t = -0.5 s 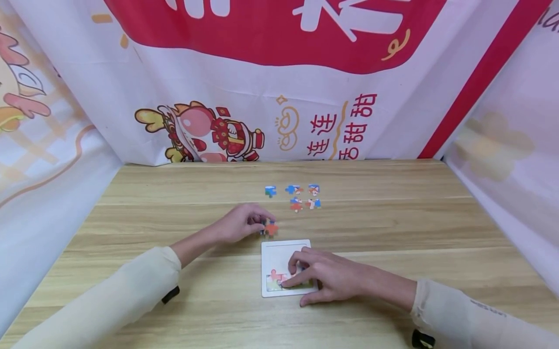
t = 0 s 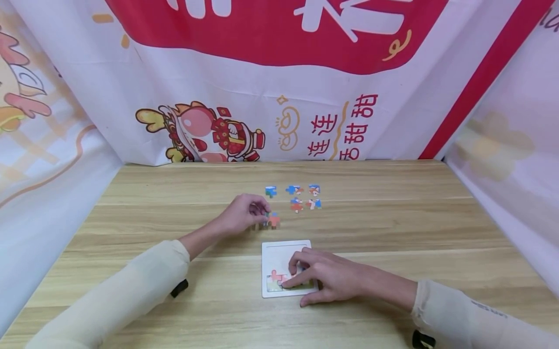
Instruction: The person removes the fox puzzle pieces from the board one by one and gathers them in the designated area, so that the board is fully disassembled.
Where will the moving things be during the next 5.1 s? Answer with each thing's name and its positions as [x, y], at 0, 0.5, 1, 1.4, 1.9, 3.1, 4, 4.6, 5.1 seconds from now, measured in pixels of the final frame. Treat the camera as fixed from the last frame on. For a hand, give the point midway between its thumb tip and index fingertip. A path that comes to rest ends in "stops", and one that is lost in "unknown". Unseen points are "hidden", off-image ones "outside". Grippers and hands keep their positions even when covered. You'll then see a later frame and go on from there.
orange, blue and dark green puzzle piece: [272, 221] [273, 211] [275, 208] stops
left hand: [265, 217] [266, 208] [270, 205] [268, 204] [268, 205] [269, 224] [278, 272] [283, 283] [282, 284]
right hand: [285, 295] [286, 295] [285, 294] [285, 294] [285, 295] [287, 296] [299, 275] stops

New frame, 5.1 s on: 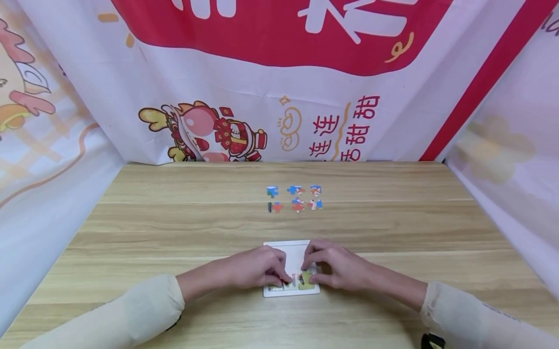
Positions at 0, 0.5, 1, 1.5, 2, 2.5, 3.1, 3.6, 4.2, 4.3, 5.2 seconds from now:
yellow-green corner puzzle piece: [307, 278] [307, 278] [307, 278] [309, 270] [312, 250] [314, 232] [321, 221] stops
right hand: [300, 275] [301, 274] [303, 270] [305, 262] [308, 243] [311, 227] [318, 214] [315, 214] [314, 219] [314, 219] [312, 225]

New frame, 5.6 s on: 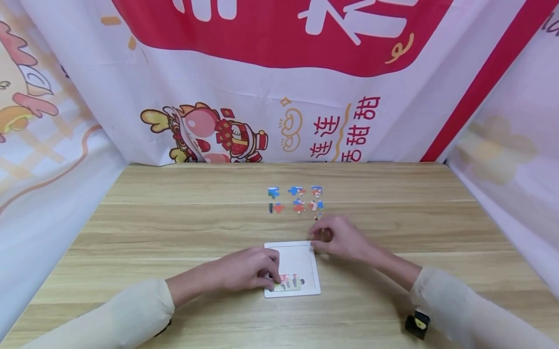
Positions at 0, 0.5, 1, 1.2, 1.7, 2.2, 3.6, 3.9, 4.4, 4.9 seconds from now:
puzzle piece with dark fox legs: [293, 282] [293, 282] [291, 282] [291, 282] [291, 282] [291, 282] [293, 267] [296, 248] [301, 224] [300, 221]
right hand: [305, 241] [294, 265] [288, 280] [288, 283] [287, 283] [288, 282] [291, 262] [295, 242] [300, 221] [298, 218]

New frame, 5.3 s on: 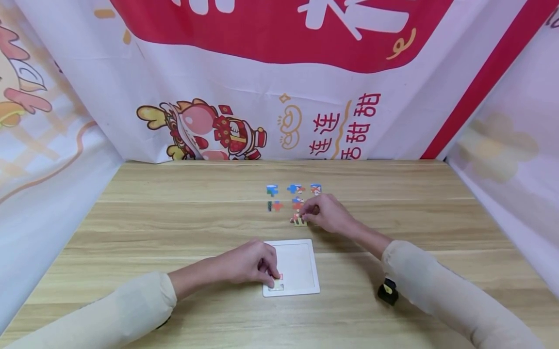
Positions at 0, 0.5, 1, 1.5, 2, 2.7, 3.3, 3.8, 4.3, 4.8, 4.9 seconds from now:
orange and green corner puzzle piece: [278, 284] [278, 284] [278, 284] [278, 284] [277, 282] [277, 281] [276, 280] [276, 275] [272, 252] [268, 236] [269, 232]
left hand: [273, 282] [273, 282] [275, 279] [274, 280] [272, 278] [272, 277] [273, 275] [273, 271] [271, 248] [266, 229] [267, 226]
right hand: [297, 216] [297, 216] [299, 251] [298, 277] [299, 293] [296, 284] stops

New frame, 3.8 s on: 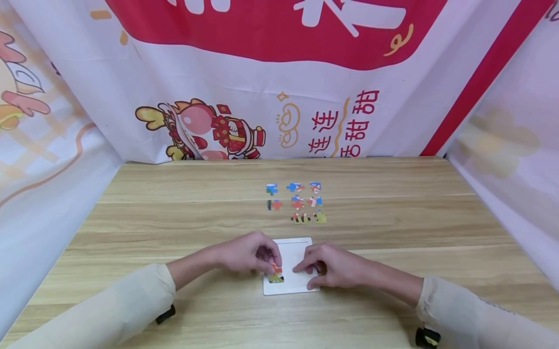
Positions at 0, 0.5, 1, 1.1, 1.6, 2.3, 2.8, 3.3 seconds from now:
orange and green corner puzzle piece: [276, 273] [272, 251] [268, 235] [269, 231] [273, 224] stops
left hand: [273, 269] [270, 246] [266, 228] [267, 225] [271, 218] stops

